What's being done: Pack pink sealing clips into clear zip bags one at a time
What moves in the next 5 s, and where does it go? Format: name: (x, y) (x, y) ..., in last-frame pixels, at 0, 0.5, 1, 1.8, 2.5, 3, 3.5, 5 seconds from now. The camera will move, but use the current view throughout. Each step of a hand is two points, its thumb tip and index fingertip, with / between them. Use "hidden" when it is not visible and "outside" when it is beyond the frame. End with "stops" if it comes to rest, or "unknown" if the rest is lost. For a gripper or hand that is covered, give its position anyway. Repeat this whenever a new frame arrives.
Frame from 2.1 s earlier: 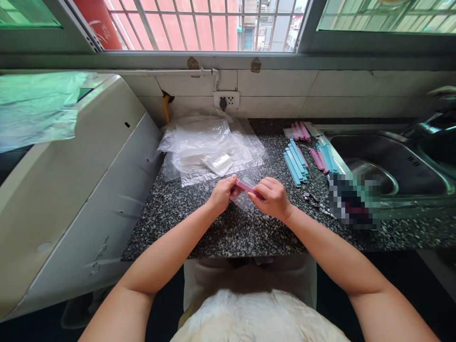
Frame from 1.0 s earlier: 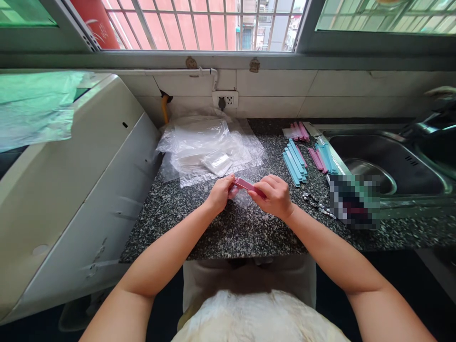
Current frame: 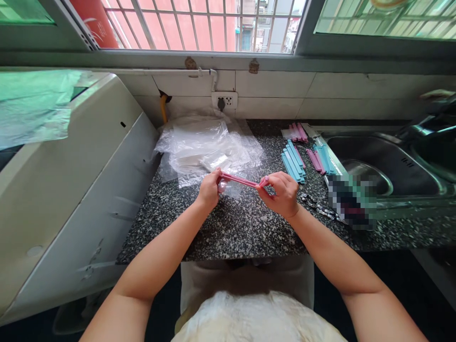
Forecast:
pink sealing clip: (248, 183) (252, 179) (255, 178) (256, 178) (259, 185) (260, 186) (258, 186) (265, 180)
small clear zip bag: (231, 187) (222, 177) (222, 176) (223, 176) (227, 181) (230, 184) (231, 183) (236, 184)
right hand: (257, 185)/(262, 185) (261, 183)/(265, 183) (265, 182)/(267, 182) (266, 181)/(267, 181) (251, 189)/(257, 183) (252, 187)/(255, 185) (253, 186)/(255, 185) (259, 182)/(261, 181)

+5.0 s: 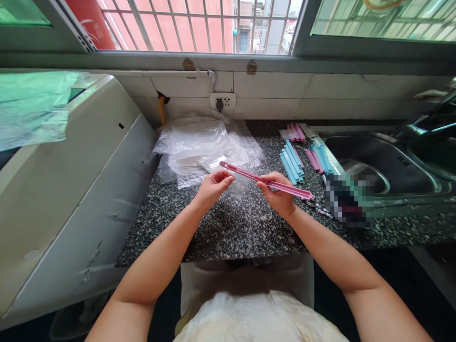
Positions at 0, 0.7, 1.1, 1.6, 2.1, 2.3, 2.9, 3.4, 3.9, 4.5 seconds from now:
pink sealing clip: (265, 181) (260, 180) (259, 183) (258, 182) (257, 185) (257, 185) (257, 186) (256, 184) (255, 185) (252, 181)
right hand: (258, 182)/(260, 181) (255, 182)/(257, 182) (254, 184)/(256, 184) (253, 185)/(256, 184) (252, 186)/(255, 185) (252, 186)/(255, 186) (252, 187)/(254, 186) (251, 187)/(254, 185) (250, 187)/(253, 185) (256, 185)/(256, 182)

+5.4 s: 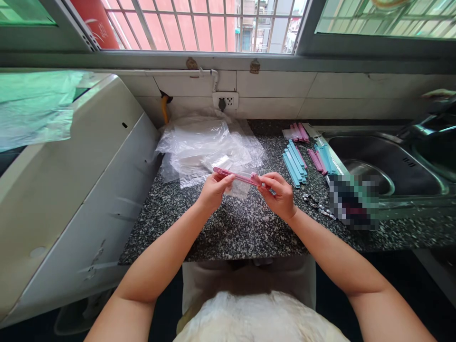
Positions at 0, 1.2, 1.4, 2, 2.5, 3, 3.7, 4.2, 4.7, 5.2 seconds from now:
small clear zip bag: (239, 186) (242, 188) (242, 190) (244, 191) (244, 191) (246, 191) (248, 188) (247, 187) (241, 190) (238, 191)
left hand: (237, 175)/(232, 178) (240, 179)/(234, 178) (243, 182)/(236, 181) (246, 184)/(238, 184) (246, 185)/(240, 184) (247, 187)/(241, 184) (246, 185)/(241, 182) (243, 181)/(240, 181) (237, 176)/(235, 179) (235, 176)/(233, 181)
right hand: (260, 186)/(255, 180) (255, 187)/(255, 178) (254, 186)/(255, 180) (256, 182)/(257, 181) (257, 181)/(258, 183) (259, 180)/(260, 182) (260, 178)/(262, 180) (258, 180)/(260, 181) (252, 187)/(254, 188) (250, 189)/(251, 189)

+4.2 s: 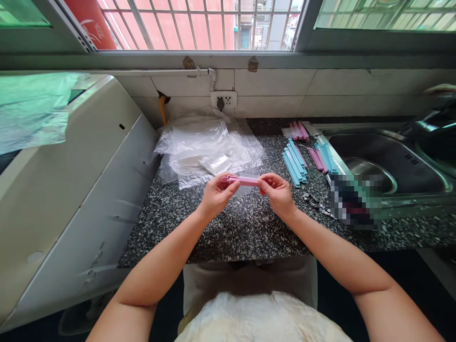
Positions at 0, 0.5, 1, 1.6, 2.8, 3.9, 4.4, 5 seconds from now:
small clear zip bag: (246, 188) (239, 190) (237, 192) (239, 197) (239, 199) (239, 200) (242, 196) (245, 193)
left hand: (242, 182)/(238, 181) (235, 177)/(233, 180) (234, 177)/(231, 181) (243, 183)/(237, 189) stops
right hand: (257, 181)/(259, 181) (251, 188)/(253, 188) (249, 190)/(250, 190) (244, 196)/(247, 196) (244, 196)/(247, 199) (245, 196)/(250, 200) (247, 190)/(253, 194) (251, 186)/(256, 190)

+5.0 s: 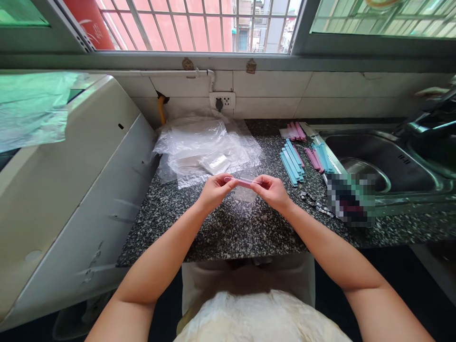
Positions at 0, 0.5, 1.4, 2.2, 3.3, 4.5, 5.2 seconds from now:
pink sealing clip: (242, 182) (245, 178) (245, 177) (248, 174) (288, 147) (294, 126) (294, 129)
small clear zip bag: (244, 192) (246, 188) (248, 186) (244, 182) (282, 154) (291, 132) (291, 134)
left hand: (241, 180)/(233, 187) (243, 182)/(237, 186) (245, 188)/(240, 188) (237, 170)/(231, 173) (286, 132)/(279, 143) (294, 126)/(292, 126) (293, 131)/(292, 130)
right hand: (249, 184)/(254, 189) (253, 182)/(256, 185) (255, 179)/(259, 183) (252, 184)/(254, 182) (297, 158)/(299, 159) (295, 132)/(301, 131) (294, 134)/(299, 135)

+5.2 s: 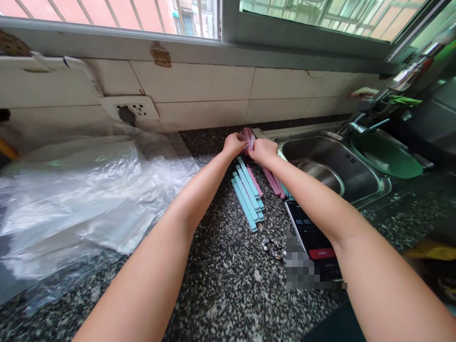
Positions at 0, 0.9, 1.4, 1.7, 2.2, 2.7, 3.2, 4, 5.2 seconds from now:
pink sealing clip: (247, 140) (243, 140) (236, 147) stops
small clear zip bag: (244, 146) (245, 144) (228, 151) stops
small clear zip bag: (86, 270) (86, 270) (86, 270) (86, 270) (86, 270) (97, 270) (50, 287) hidden outside
left hand: (245, 143)/(244, 141) (241, 142)/(240, 137) (196, 141)/(197, 140) (100, 177)/(112, 174) (102, 224)/(100, 214) (114, 228)/(121, 227) (35, 241)/(64, 242) outside (169, 313)/(164, 308)
right hand: (247, 149)/(254, 147) (252, 149)/(258, 147) (233, 160)/(239, 159) (184, 197)/(195, 193) (145, 218)/(151, 210) (156, 217)/(157, 206) (166, 213)/(163, 206) (121, 267)/(124, 255) (190, 246)/(198, 241)

